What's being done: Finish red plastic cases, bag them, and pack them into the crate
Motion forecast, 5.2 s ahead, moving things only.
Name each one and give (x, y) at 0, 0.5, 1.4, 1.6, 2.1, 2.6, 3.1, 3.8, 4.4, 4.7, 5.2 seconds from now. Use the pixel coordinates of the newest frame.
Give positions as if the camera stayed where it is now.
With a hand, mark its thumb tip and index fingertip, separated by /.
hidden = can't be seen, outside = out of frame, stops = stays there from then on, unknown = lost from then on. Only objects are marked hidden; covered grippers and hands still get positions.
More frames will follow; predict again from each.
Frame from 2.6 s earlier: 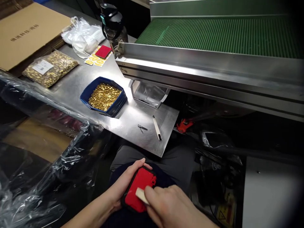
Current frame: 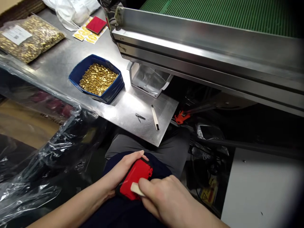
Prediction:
red plastic case with black rim: (135, 179) (134, 182) (133, 180) (131, 182) (131, 183) (132, 180) (131, 174) (125, 178) (114, 163) (110, 160) (112, 167)
beige half-round scraper: (138, 189) (143, 188) (145, 176) (143, 193) (143, 193) (135, 185) (121, 189) (161, 141) (124, 103) stops
orange air blow gun: (182, 117) (182, 117) (182, 117) (182, 117) (182, 117) (182, 117) (182, 117) (182, 117) (182, 117) (179, 120) (146, 173)
left hand: (142, 151)/(146, 162) (140, 150)/(145, 161) (136, 150)/(142, 160) (136, 152)/(142, 160) (136, 151)/(142, 161) (139, 149)/(144, 161) (137, 149)/(142, 162) (123, 149)/(136, 154) (109, 142)/(123, 141) (105, 143)/(119, 142) (104, 153)/(113, 146)
right hand: (148, 195)/(150, 195) (143, 185)/(147, 189) (149, 187)/(152, 190) (149, 193)/(153, 197) (146, 196)/(151, 198) (141, 194)/(145, 194) (133, 198)/(134, 197) (161, 136)/(160, 138) (185, 124)/(181, 118) (183, 121)/(179, 115) (155, 179)/(154, 173)

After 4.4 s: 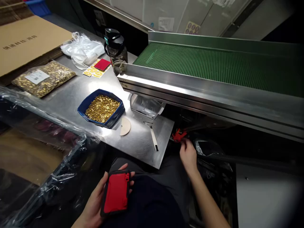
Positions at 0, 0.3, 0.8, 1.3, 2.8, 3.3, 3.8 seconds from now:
orange air blow gun: (179, 136) (177, 138) (149, 202) (152, 197) (179, 139) (179, 139) (180, 137)
left hand: (111, 169)/(125, 166) (108, 171)/(121, 168) (106, 182)/(113, 172) (125, 212)/(120, 169) unknown
right hand: (182, 143)/(178, 137) (181, 140)/(176, 134) (158, 209)/(157, 201) (155, 213)/(162, 201) (179, 139)/(181, 136) (179, 139)/(181, 136) (181, 135)/(183, 134)

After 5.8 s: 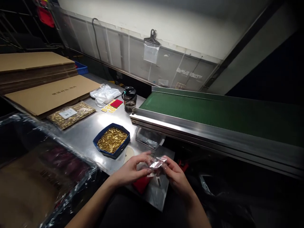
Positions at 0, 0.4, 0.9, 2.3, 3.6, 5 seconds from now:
red plastic case with black rim: (142, 182) (142, 182) (142, 182) (146, 182) hidden outside
small clear plastic bag: (157, 165) (189, 208) (211, 224) hidden (138, 216) outside
left hand: (151, 170)/(152, 164) (184, 199)/(180, 204) outside/(203, 227) unknown
right hand: (162, 163)/(155, 161) (194, 209)/(185, 206) (204, 217)/outside (146, 191)/(144, 191) outside outside

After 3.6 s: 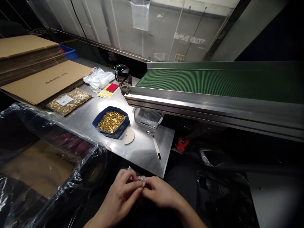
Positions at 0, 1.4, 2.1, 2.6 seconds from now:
red plastic case with black rim: hidden (148, 191) (147, 202) (142, 209)
small clear plastic bag: (138, 180) (148, 192) (147, 204) (142, 209)
left hand: (140, 191)/(144, 189) (143, 188)/(143, 179) (143, 200)/(145, 203) (143, 203)/(144, 209)
right hand: (140, 192)/(139, 197) (157, 208)/(152, 212) (157, 201)/(153, 201) (139, 199)/(143, 191)

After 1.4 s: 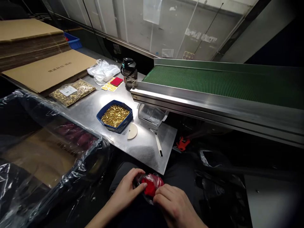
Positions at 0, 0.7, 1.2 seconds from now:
red plastic case with black rim: (150, 186) (151, 197) (144, 202)
small clear plastic bag: (150, 187) (150, 198) (144, 203)
left hand: (145, 183)/(145, 174) (148, 194)/(149, 197) (146, 196)/(146, 202)
right hand: (159, 203)/(154, 206) (160, 196)/(155, 196) (141, 193)/(144, 186)

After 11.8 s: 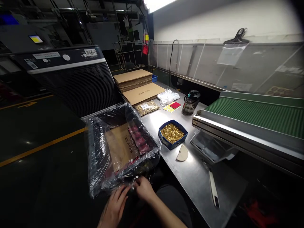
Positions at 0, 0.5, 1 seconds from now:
small clear plastic bag: (132, 186) (131, 194) (130, 191)
left hand: (127, 198)/(129, 189) (131, 188)/(130, 192) (130, 190)/(129, 191)
right hand: (132, 184)/(134, 186) (131, 191)/(133, 192) (132, 185)/(136, 187)

